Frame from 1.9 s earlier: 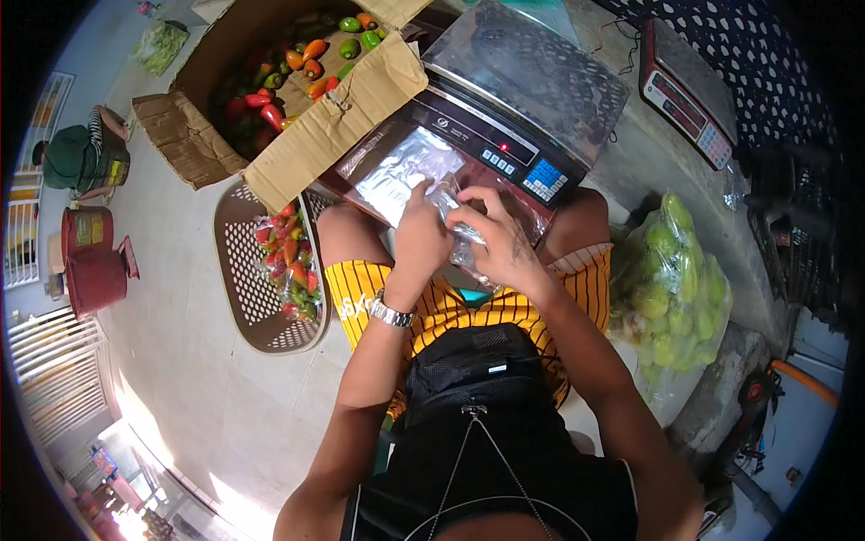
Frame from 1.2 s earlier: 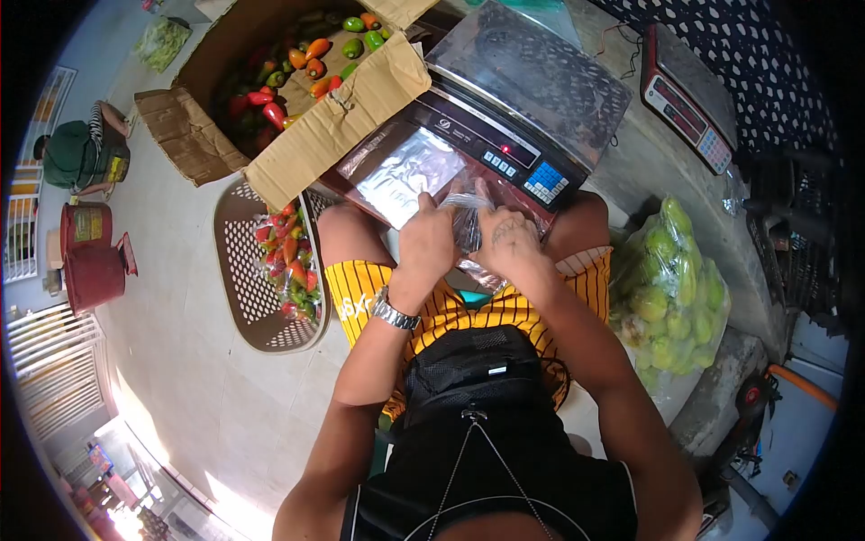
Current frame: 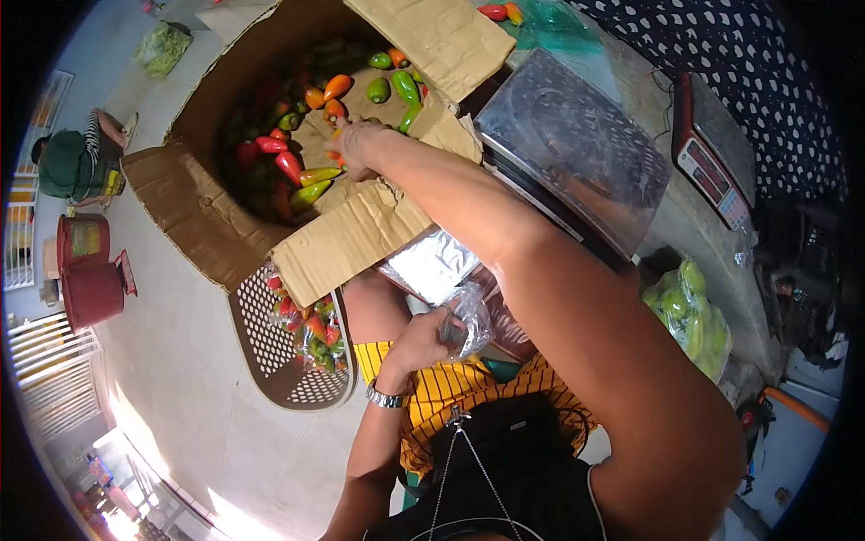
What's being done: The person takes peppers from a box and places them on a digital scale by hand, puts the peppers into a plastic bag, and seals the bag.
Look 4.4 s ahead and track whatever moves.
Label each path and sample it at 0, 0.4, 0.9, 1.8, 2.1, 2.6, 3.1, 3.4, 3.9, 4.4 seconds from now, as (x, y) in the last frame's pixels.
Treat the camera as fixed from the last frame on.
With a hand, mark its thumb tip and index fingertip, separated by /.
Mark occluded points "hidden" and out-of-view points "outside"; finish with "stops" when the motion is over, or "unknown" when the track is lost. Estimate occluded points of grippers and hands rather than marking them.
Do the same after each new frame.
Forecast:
red pepper: hidden hidden (348, 143) (393, 156) (398, 167) (394, 133) (471, 149) (520, 164) (595, 192) (606, 184)
slim green pepper: hidden hidden hidden (368, 152) (377, 170) (378, 141) hidden hidden hidden hidden
orange pepper: hidden hidden hidden hidden (364, 128) (366, 103) (371, 66) (375, 35) (593, 119) (599, 121)
green and orange pepper: hidden hidden hidden hidden hidden hidden hidden (376, 64) (584, 133) (584, 130)
right hand: (366, 176)/(327, 145) (365, 183)/(323, 158) (318, 144)/(311, 112) (332, 131)/(348, 155) (345, 170)/(353, 174) (360, 133)/(355, 110) (378, 156)/(341, 136) (372, 90)/(366, 13) (574, 143)/(596, 102) (589, 133)/(607, 113)

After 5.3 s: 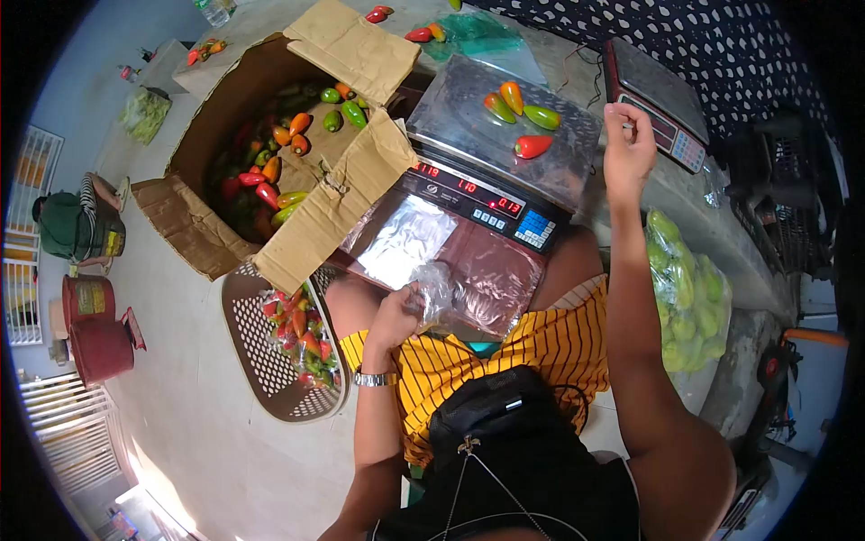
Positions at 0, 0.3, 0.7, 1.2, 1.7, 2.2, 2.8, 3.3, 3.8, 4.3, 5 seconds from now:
clear plastic bag: (434, 292) (430, 292) (423, 288) (434, 292) (439, 293) (439, 295) (436, 293) (436, 293) (435, 293) (447, 293) (488, 266)
red pepper: (532, 146) (532, 146) (532, 146) (532, 146) (532, 146) hidden hidden (538, 139) (538, 145) (545, 151) (473, 260)
slim green pepper: (542, 116) (542, 116) (542, 116) (542, 116) (542, 116) (542, 116) (542, 116) (542, 116) (542, 116) (550, 130) (486, 259)
plump green pepper: (333, 120) (333, 120) (343, 115) (362, 105) (393, 91) (486, 145) stops
long green pepper: (354, 114) (354, 114) (363, 102) (377, 82) (399, 56) (482, 119) (493, 122) (502, 126) stops
left hand: (418, 320)/(427, 288) (420, 320)/(429, 286) (428, 309)/(429, 277) (420, 318)/(430, 285) (420, 318)/(430, 289) (423, 318)/(430, 290) (419, 320)/(427, 291) (422, 322)/(427, 292) (418, 321)/(427, 291) (428, 306)/(422, 276) (470, 279)/(468, 253)
right hand: (608, 108)/(614, 107) (470, 62)/(474, 59) (301, 128)/(316, 108) (337, 130)/(339, 111) (383, 112)/(371, 69) (488, 163)/(474, 131) (496, 166)/(487, 132) (515, 143)/(521, 106) (558, 157)/(549, 108) (549, 167)/(547, 135) (499, 270)/(504, 245)

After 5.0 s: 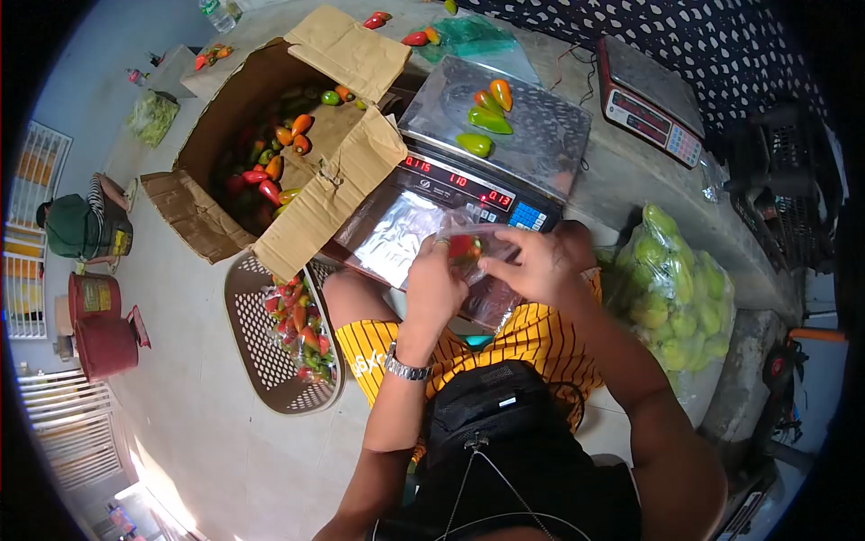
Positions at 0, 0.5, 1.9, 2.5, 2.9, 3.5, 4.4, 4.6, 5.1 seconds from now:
clear plastic bag: (476, 254) (467, 266) (467, 264) (467, 232) (466, 241) (443, 247) (467, 251) (463, 261) (427, 268)
red pepper: (461, 248) hidden hidden hidden hidden hidden hidden (439, 308) hidden
plump green pepper: (474, 143) (471, 141) (483, 248) (446, 238) (447, 251) (432, 246) hidden hidden hidden
left hand: (459, 267)/(456, 241) (453, 289)/(448, 244) (462, 287)/(462, 228) (449, 252)/(437, 193) (445, 264)/(427, 203) (423, 253)/(410, 199) (491, 178)/(481, 200) (505, 175)/(496, 196) (458, 294)/(436, 239)
right hand: (486, 257)/(492, 233) (467, 161)/(468, 102) (485, 226)/(469, 227) (505, 101)/(510, 108) (484, 108)/(489, 84) (484, 266)/(489, 242) (469, 266)/(456, 170) (435, 276)/(432, 235) (462, 250)/(449, 223)

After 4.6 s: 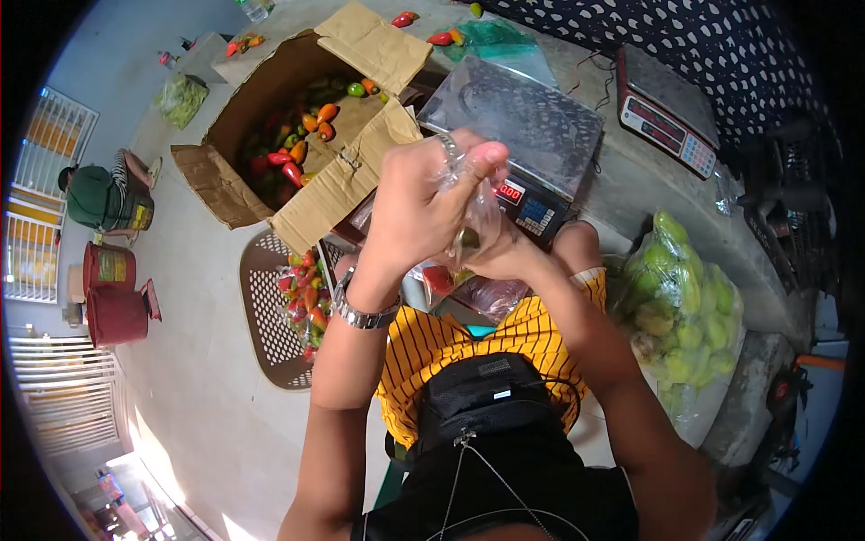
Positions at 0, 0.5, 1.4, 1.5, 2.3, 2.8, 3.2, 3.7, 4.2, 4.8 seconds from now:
clear plastic bag: (462, 237) (432, 247) (466, 279) (469, 280) (481, 290) (463, 293) (445, 295) (476, 287) (465, 278) (458, 257)
red pepper: (437, 279) hidden hidden hidden (448, 327) (433, 321) (423, 317) (464, 320) hidden hidden
left hand: (496, 150)/(490, 171) (459, 273)/(444, 223) (481, 315)/(495, 279) (489, 312)/(500, 283) (449, 274)/(456, 300) (466, 282)/(469, 282) (435, 268)/(439, 284) (467, 279)/(468, 274) (457, 266)/(455, 261) (448, 254)/(451, 252)
right hand: (439, 255)/(439, 216) (466, 233)/(455, 206) (455, 317)/(440, 289) (456, 319)/(442, 290) (585, 132)/(571, 158) (467, 298)/(476, 273) (504, 287)/(511, 284) (513, 206)/(520, 237) (470, 243)/(476, 280) (486, 252)/(493, 282)

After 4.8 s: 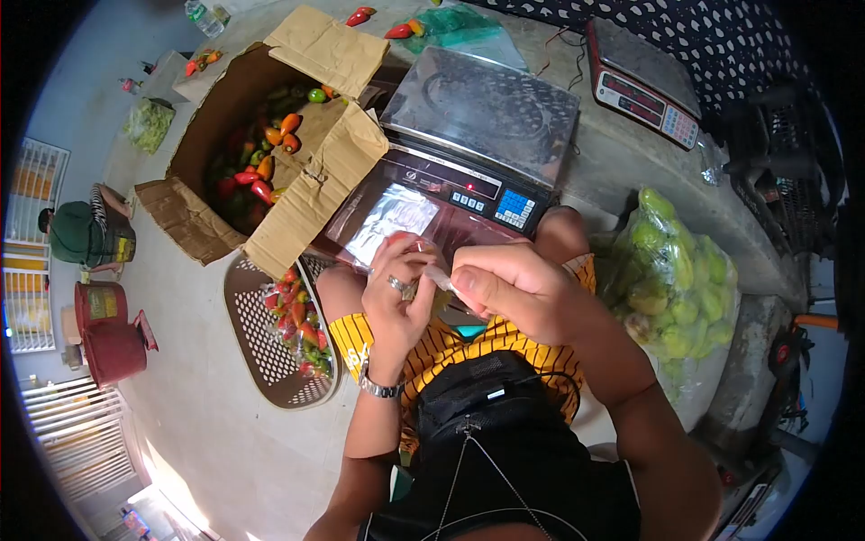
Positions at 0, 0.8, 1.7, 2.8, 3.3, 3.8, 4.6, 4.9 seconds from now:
clear plastic bag: (432, 276) (434, 268) (433, 256) (446, 260) (499, 281) (493, 223) (455, 290) (495, 218)
red pepper: hidden (445, 283) (431, 273) (411, 281) (493, 326) (512, 250) (514, 244) (515, 242)
left hand: (425, 267)/(427, 265) (404, 256)/(403, 247) (419, 225)/(419, 223) (419, 233)/(420, 232) (454, 263)/(454, 258) (464, 225)/(468, 223) (452, 245)/(452, 246) (465, 218)/(469, 218)
right hand: (458, 278)/(471, 304) (458, 258)/(474, 288) (503, 277)/(501, 303) (515, 215)/(518, 247) (482, 259)/(476, 276) (451, 291)/(455, 315) (496, 244)/(498, 263) (471, 250)/(463, 277)

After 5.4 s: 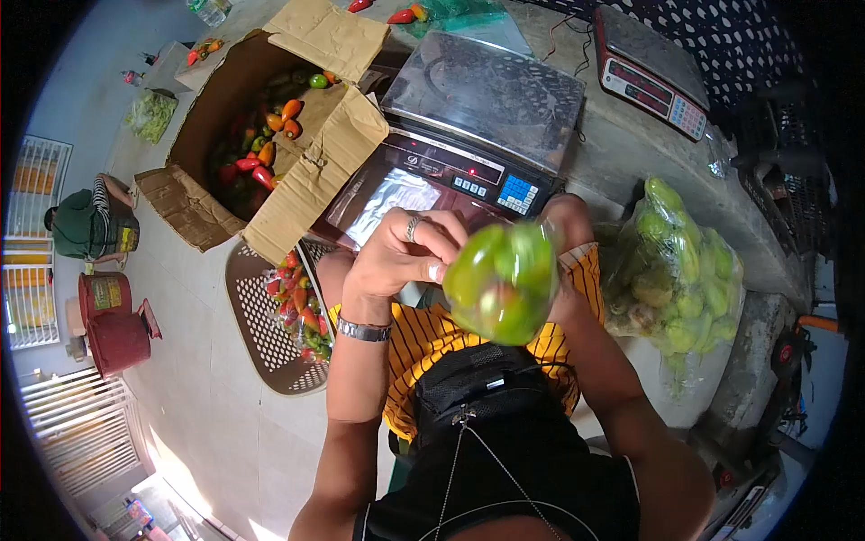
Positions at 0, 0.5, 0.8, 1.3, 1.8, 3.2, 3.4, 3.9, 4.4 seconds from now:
clear plastic bag: (500, 281) (483, 272) (475, 286) (474, 279) (466, 248) (471, 258) (466, 258) (467, 261) (475, 259)
left hand: (448, 277)/(452, 265) (467, 244)/(469, 234) (476, 261)/(481, 253) (454, 236)/(461, 236) (452, 228)/(448, 237) (464, 244)/(465, 233) (463, 244)/(462, 237) (468, 246)/(467, 238) (471, 250)/(469, 237)
right hand: (484, 304)/(480, 266) (486, 236)/(488, 238) (481, 245)/(479, 248) (483, 234)/(486, 243) (480, 234)/(487, 241) (485, 228)/(478, 236) (478, 227)/(473, 232) (479, 230)/(480, 230) (483, 254)/(484, 241)

